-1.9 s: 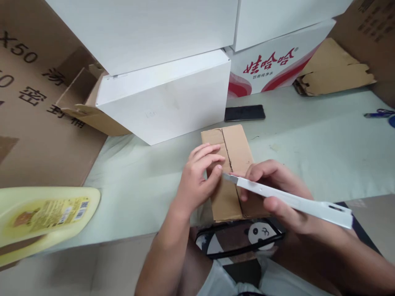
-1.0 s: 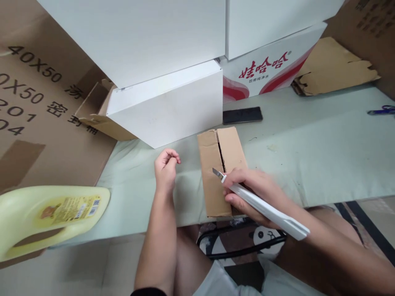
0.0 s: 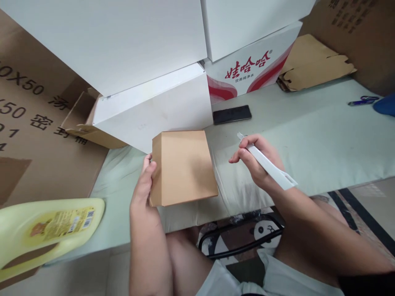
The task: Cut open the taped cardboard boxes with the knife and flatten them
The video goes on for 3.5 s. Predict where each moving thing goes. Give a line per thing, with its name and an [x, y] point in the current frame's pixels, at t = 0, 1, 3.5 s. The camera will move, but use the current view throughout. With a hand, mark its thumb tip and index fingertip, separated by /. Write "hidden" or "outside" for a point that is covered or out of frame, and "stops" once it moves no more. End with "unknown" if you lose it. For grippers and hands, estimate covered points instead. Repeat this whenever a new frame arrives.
white utility knife: [267, 163] [240, 163] hidden
small brown cardboard box: [183, 168] [182, 171] [200, 192]
left hand: [156, 160]/[156, 156] [150, 168]/[165, 164] unknown
right hand: [235, 149]/[239, 149] [233, 156]/[229, 149] [225, 164]/[221, 154]

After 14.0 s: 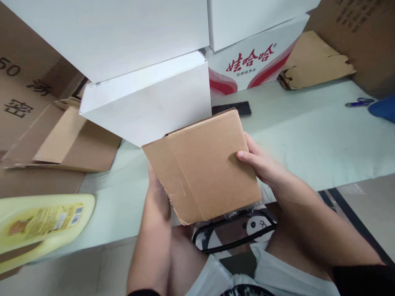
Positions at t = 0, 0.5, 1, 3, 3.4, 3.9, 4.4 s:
small brown cardboard box: [205, 167] [207, 164] [213, 168] [179, 169] stops
right hand: [234, 152]/[229, 133] [231, 148]/[224, 132] [230, 151]/[231, 127] [231, 170]/[222, 170] [228, 176]/[214, 175] [231, 173]/[217, 176] [230, 174]/[218, 174]

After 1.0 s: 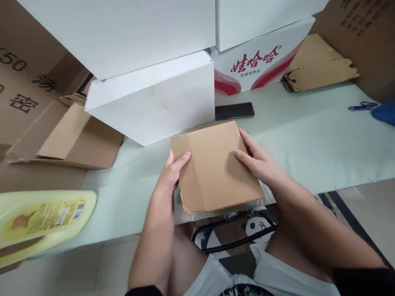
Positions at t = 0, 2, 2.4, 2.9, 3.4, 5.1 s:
small brown cardboard box: [216, 167] [182, 167] stops
right hand: [233, 150]/[234, 127] [234, 169]/[225, 170] [231, 175]/[217, 175] [234, 173]/[220, 175] [233, 173]/[220, 174] [234, 163]/[229, 157]

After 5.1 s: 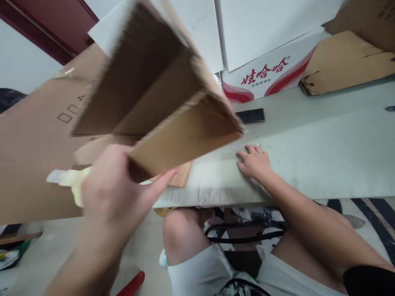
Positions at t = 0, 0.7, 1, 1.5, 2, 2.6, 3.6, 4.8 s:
white utility knife: [251, 148] [251, 148] hidden hidden hidden hidden [269, 149] [274, 138]
brown cardboard box with notched flaps: [160, 103] [239, 131] [241, 142] [232, 146] [226, 143] [212, 144] [217, 150] [219, 149]
left hand: [182, 173]/[149, 166] [222, 156]/[206, 151] [219, 159]/[209, 155] [192, 150]/[191, 145] [211, 167]/[206, 145] [201, 161]/[195, 143] [220, 167]/[224, 155] [223, 168]/[226, 155]
right hand: [239, 161]/[237, 156] [279, 131]/[269, 128] [279, 134]/[263, 123] [245, 155]/[238, 142] [253, 149]/[260, 120] [254, 137]/[243, 137] [264, 151]/[267, 139] [256, 130]/[261, 134]

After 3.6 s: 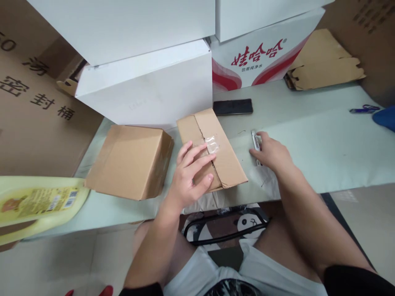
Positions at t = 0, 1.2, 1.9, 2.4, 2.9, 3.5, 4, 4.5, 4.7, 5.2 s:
white utility knife: [256, 146] [282, 139] [238, 165] [305, 147] [244, 145] hidden hidden hidden hidden hidden
brown cardboard box with notched flaps: [212, 154] [215, 151] [209, 150] [218, 154] [204, 158] [216, 141] [205, 118] [222, 121] [219, 123] [221, 140]
left hand: [211, 174]/[216, 157] [214, 175]/[218, 157] [224, 178]/[218, 172] [217, 177]/[221, 160] [212, 177]/[197, 162] [186, 169]/[192, 174] [193, 182]/[198, 188] [214, 195]/[222, 167] [190, 171]/[179, 151] [159, 156]/[167, 144]
right hand: [253, 149]/[255, 136] [272, 127]/[268, 133] [225, 160]/[224, 157] [285, 131]/[272, 135] [243, 147]/[237, 131] [244, 158]/[249, 163] [255, 156]/[231, 149] [223, 175]/[223, 170] [237, 161]/[236, 163] [263, 139]/[257, 142]

